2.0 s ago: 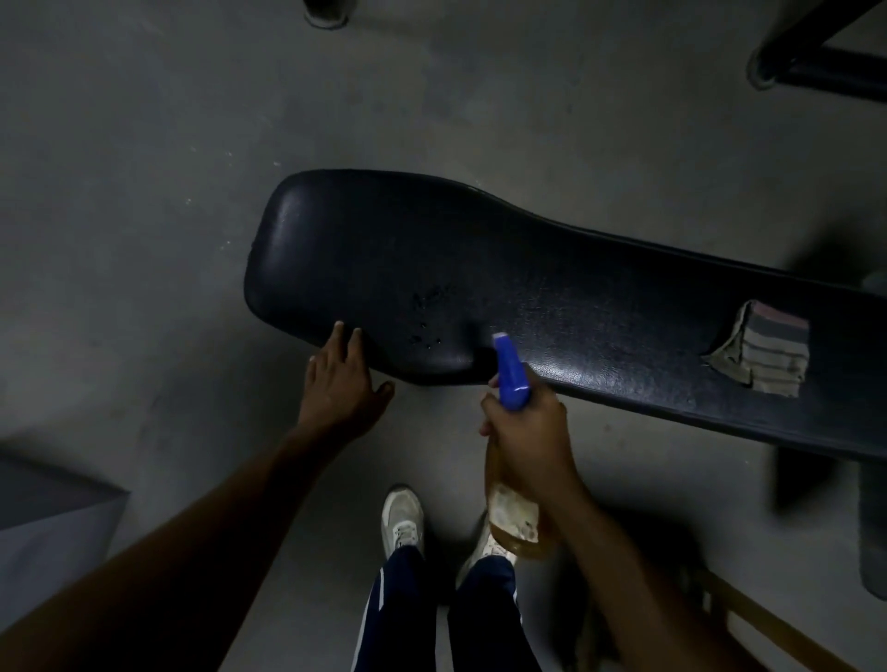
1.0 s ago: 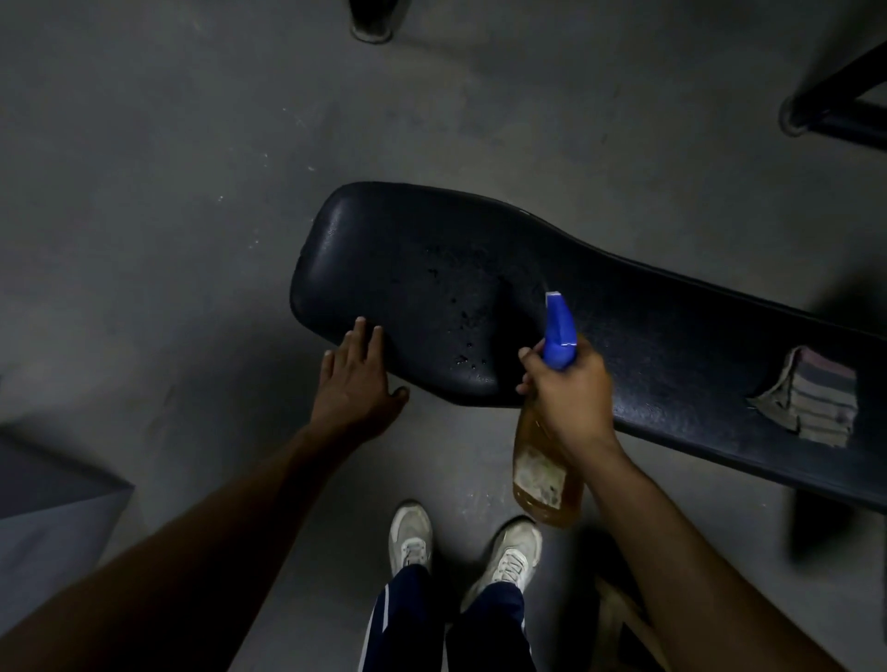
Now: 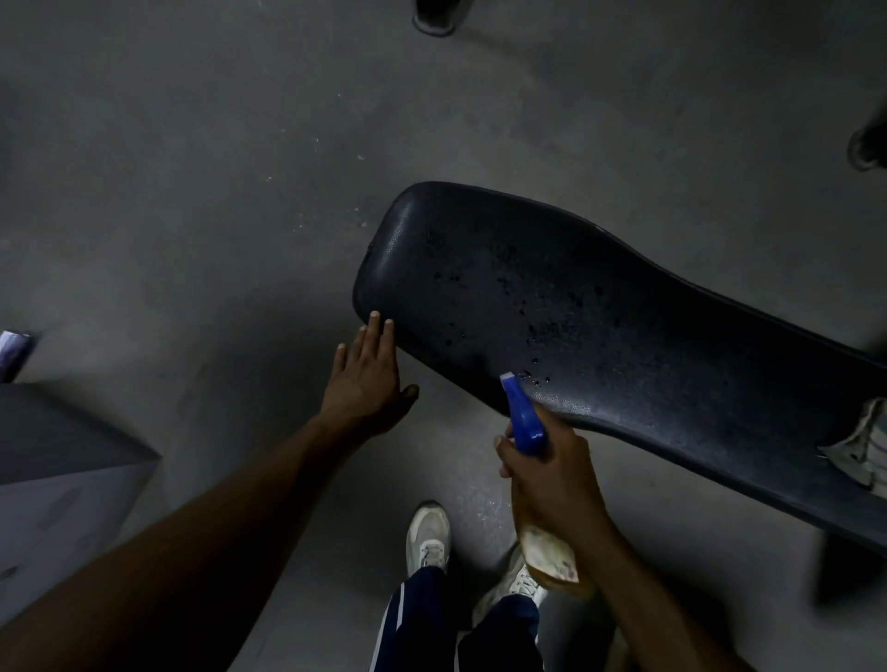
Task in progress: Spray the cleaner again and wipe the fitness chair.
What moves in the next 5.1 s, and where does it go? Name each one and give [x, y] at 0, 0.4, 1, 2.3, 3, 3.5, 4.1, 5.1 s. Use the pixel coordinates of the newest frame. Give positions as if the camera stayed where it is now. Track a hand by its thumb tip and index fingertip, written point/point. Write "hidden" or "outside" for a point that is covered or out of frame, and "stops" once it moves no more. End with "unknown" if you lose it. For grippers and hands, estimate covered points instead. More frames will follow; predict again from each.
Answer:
spray bottle with blue nozzle: [541, 496] [527, 504] [688, 483] outside outside stops
striped cleaning cloth: [865, 448] [865, 448] [865, 448] [865, 448] [865, 448] [882, 441] [769, 471] [551, 357]
left hand: [416, 382]/[385, 316] [425, 384]/[393, 316] [553, 398]/[538, 317] [751, 437]/[752, 353] [745, 436]/[741, 353] [729, 443]/[732, 363] [675, 427]/[674, 351] [483, 355]/[469, 289]
right hand: [495, 443]/[505, 434] [486, 453]/[495, 437] [677, 434]/[699, 414] outside outside [884, 484]/outside [799, 502]/[799, 478] [513, 413]/[536, 359]

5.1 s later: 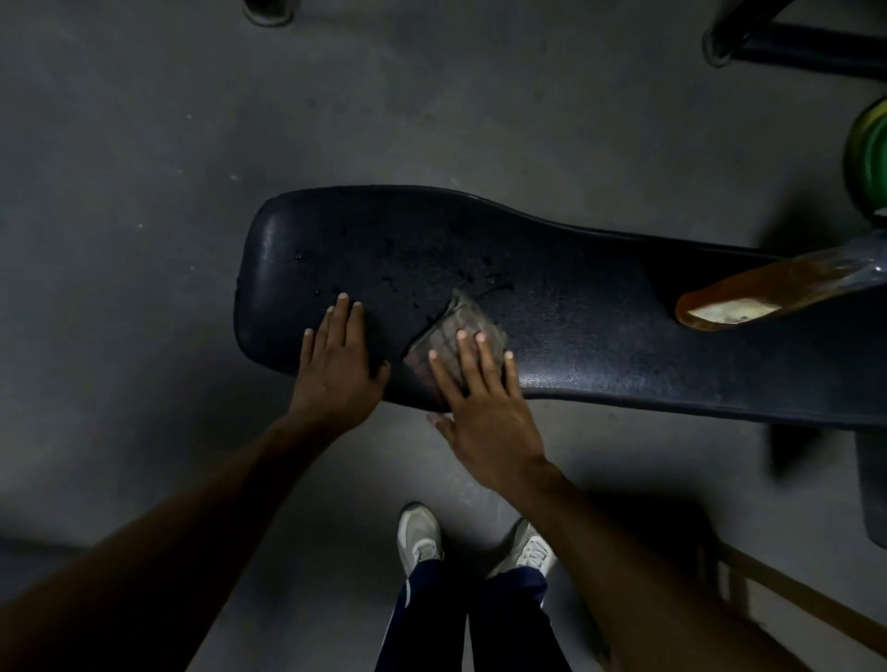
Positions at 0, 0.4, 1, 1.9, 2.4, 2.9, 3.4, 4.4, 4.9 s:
striped cleaning cloth: [457, 342] [500, 297] [498, 208] [387, 163] [401, 326] [311, 340] [285, 284] [238, 221] [141, 191]
left hand: [386, 362]/[351, 299] [370, 337]/[325, 285] [369, 340]/[329, 286] [369, 336]/[326, 286] [359, 352]/[324, 287] [286, 332]/[251, 277] [278, 360]/[242, 299] [275, 371]/[238, 298] [276, 370]/[237, 298]
right hand: [433, 410]/[441, 350] [491, 340]/[510, 294] [468, 277]/[501, 239] [390, 233]/[405, 189] [414, 410]/[443, 351] [338, 407]/[356, 346] [346, 331]/[375, 285] [337, 288]/[341, 237] [235, 258]/[234, 213]

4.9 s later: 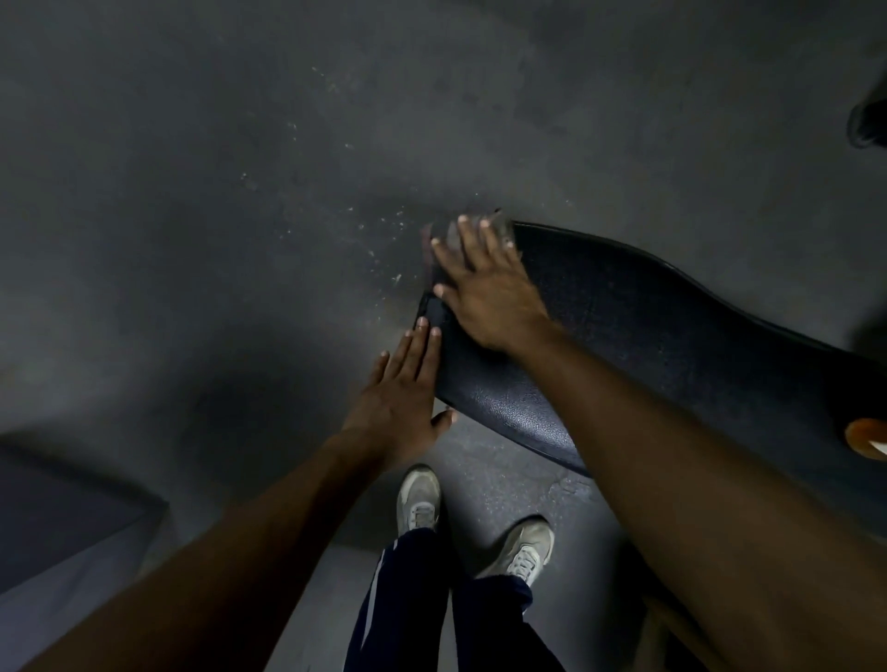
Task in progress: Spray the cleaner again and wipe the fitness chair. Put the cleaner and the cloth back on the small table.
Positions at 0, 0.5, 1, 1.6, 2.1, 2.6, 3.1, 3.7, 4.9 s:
spray bottle with blue nozzle: [868, 439] [868, 439] [868, 439] [868, 439] [868, 439] [868, 439] [868, 439] [868, 439] outside
striped cleaning cloth: [467, 247] [470, 259] [468, 307] [520, 417] [556, 429] [764, 487] outside outside outside
left hand: [457, 408]/[432, 326] [456, 394]/[422, 330] [433, 356]/[430, 340] [438, 352]/[446, 348] [519, 388]/[476, 340] [655, 463]/[626, 396] [824, 525]/[795, 442] outside outside
right hand: [440, 285]/[442, 234] [447, 295]/[443, 247] [446, 346]/[438, 292] [533, 477]/[502, 425] [577, 485]/[539, 429] [763, 532]/[756, 467] outside outside outside

